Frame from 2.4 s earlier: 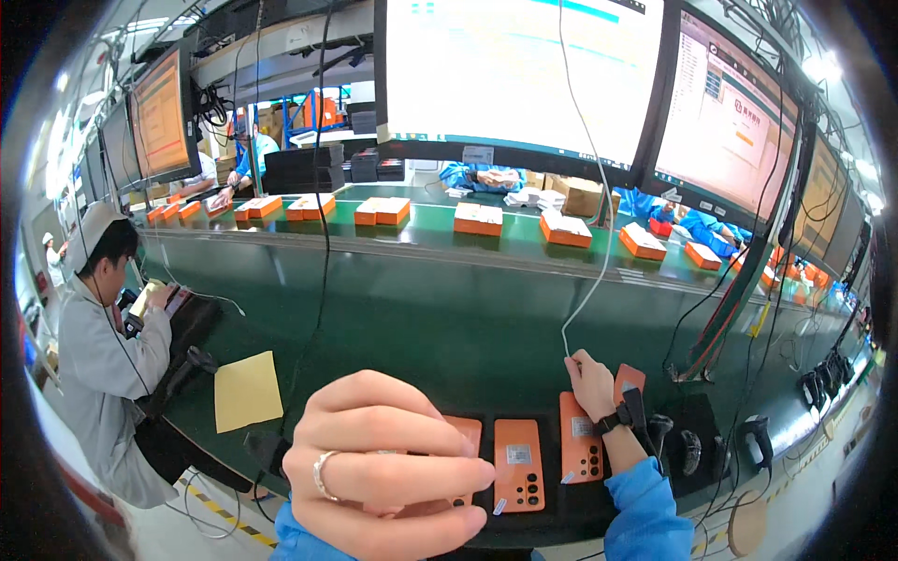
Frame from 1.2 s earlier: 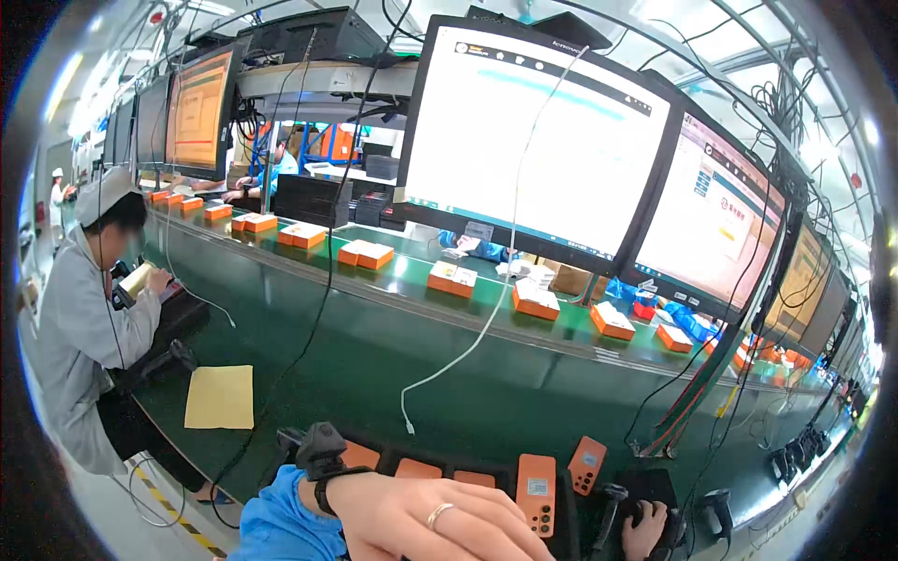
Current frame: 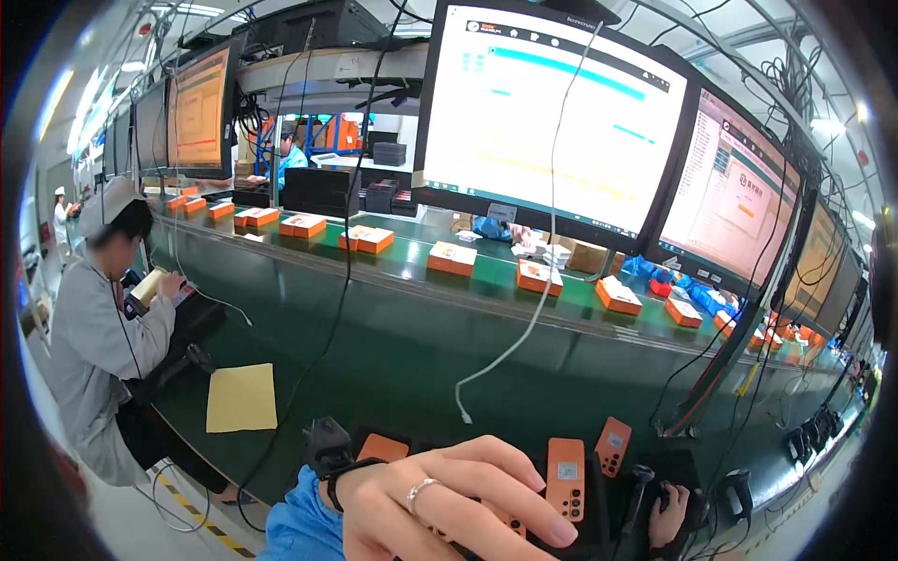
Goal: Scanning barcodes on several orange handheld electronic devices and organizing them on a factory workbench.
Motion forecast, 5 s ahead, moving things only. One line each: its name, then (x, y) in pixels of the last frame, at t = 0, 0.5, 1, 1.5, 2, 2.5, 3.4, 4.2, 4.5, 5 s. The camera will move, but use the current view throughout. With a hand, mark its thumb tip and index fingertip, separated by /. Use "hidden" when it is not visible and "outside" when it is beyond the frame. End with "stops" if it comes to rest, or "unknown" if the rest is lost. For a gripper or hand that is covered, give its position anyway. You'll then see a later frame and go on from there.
left hand: outside outside outside outside outside (463, 524)/(519, 524) outside outside outside outside

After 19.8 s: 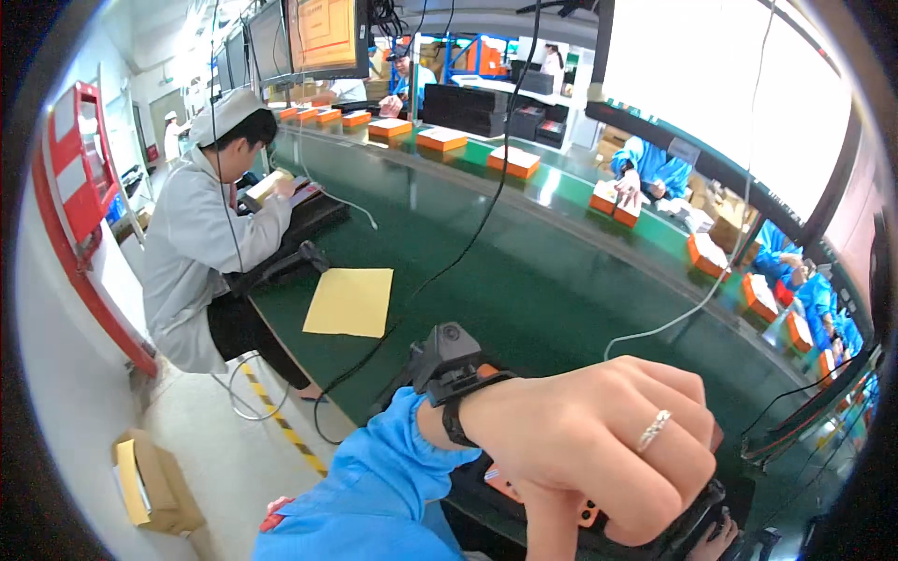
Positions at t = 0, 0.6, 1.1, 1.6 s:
black computer mouse: (716, 530) (715, 527) (732, 523) (728, 537)
left hand: outside/(610, 514) outside/(601, 530) (480, 424)/(481, 401) (451, 414)/(447, 380)
right hand: (717, 522)/(725, 510) (704, 525)/(719, 514) (724, 513)/(743, 504) (671, 516)/(693, 498)

